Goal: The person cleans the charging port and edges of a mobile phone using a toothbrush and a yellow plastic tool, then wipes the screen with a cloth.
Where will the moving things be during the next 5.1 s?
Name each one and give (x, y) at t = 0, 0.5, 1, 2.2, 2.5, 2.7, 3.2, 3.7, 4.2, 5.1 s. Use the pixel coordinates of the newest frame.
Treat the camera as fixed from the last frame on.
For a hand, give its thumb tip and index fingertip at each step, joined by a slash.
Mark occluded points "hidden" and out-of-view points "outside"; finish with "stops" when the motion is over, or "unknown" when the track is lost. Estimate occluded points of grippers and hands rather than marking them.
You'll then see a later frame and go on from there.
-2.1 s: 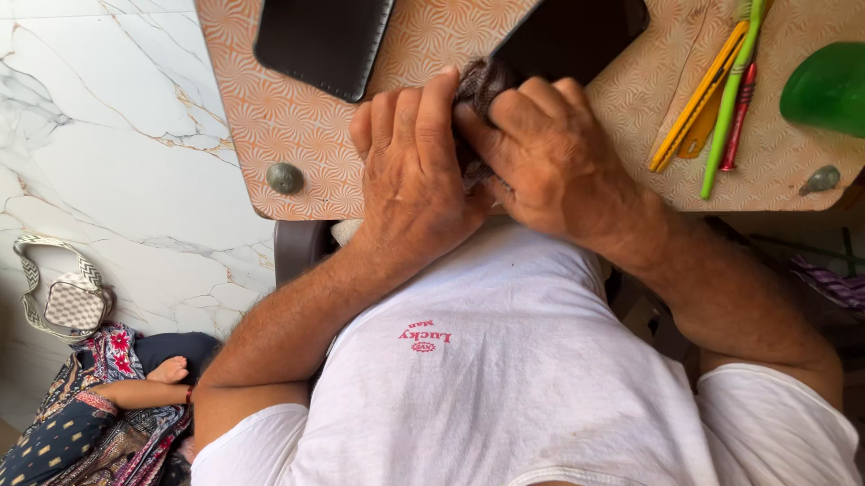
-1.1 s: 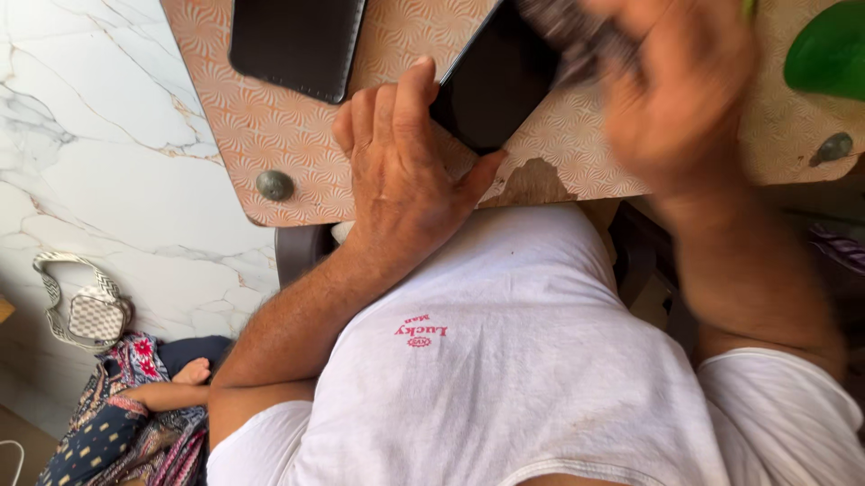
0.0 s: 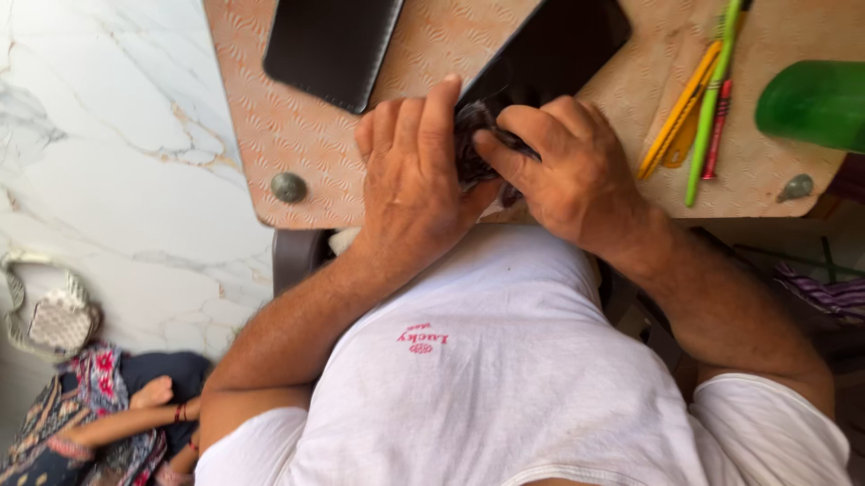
dark brown patterned cloth: (480, 139) (560, 19) (470, 97) (578, 66) (632, 73) (524, 82) (548, 91) (516, 82) (548, 57) (589, 117)
left hand: (502, 177)/(447, 80) (497, 178)/(444, 79) (496, 173)/(446, 74) (495, 175)/(452, 81) (497, 172)/(456, 77) (498, 174)/(460, 80) (499, 169)/(456, 77) (499, 174)/(457, 80) (498, 174)/(454, 80) (547, 158)/(564, 49)
right hand: (503, 144)/(482, 119) (555, 35)/(539, 12) (516, 95)/(500, 57) (604, 74)/(599, 61) (708, 47)/(711, 26) (605, 64)/(595, 38) (581, 83)/(579, 64) (546, 99)/(544, 82) (549, 73)/(541, 49) (605, 112)/(629, 76)

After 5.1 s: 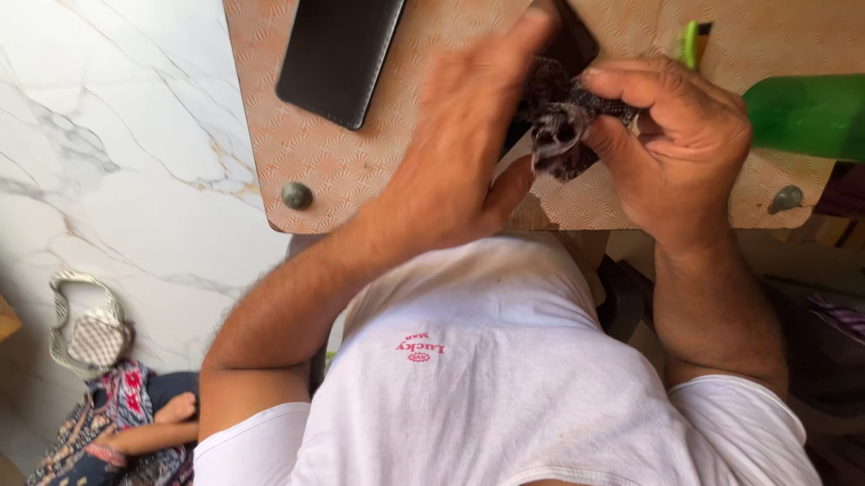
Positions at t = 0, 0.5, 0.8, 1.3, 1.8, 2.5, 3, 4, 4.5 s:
dark brown patterned cloth: (561, 121) (579, 133) (580, 137) (595, 141) (545, 164) (593, 80) (568, 81) (589, 96) (623, 96)
left hand: (525, 162)/(522, 57) (564, 71)/(571, 96) (566, 38)/(526, 104) (564, 180)/(522, 141) (613, 78)/(557, 102) (592, 155)/(562, 116) (570, 125)/(535, 88) (532, 63)/(526, 91) (591, 157)/(571, 75)
right hand: (576, 116)/(594, 81) (582, 127)/(607, 96) (578, 129)/(599, 92) (602, 132)/(629, 110) (567, 135)/(579, 97) (601, 85)/(621, 77) (597, 74)/(613, 54) (550, 154)/(600, 39) (570, 154)/(605, 74)

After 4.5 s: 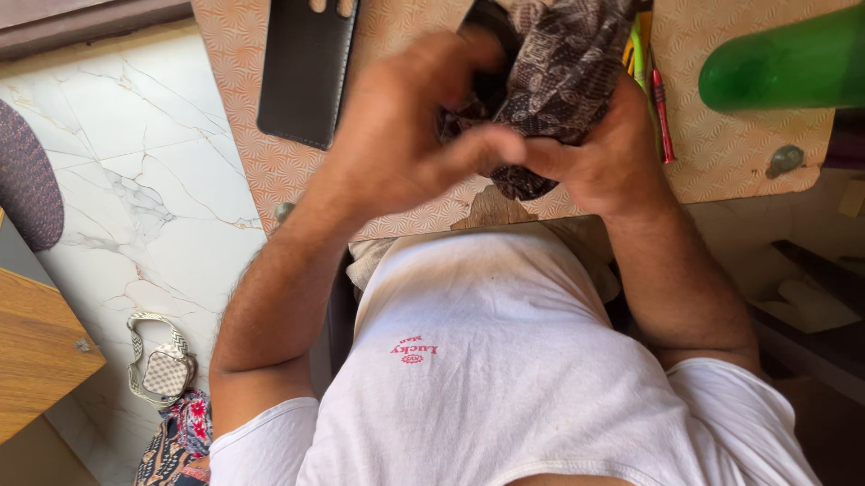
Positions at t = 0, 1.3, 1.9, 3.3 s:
dark brown patterned cloth: (557, 84) (567, 86) (605, 99) (614, 77)
left hand: (513, 147)/(480, 76) outside/(296, 31) (481, 142)/(486, 42) (374, 20)/(381, 87)
right hand: (518, 148)/(537, 67) (599, 97)/(592, 96) (639, 97)/(620, 91) (636, 78)/(635, 55)

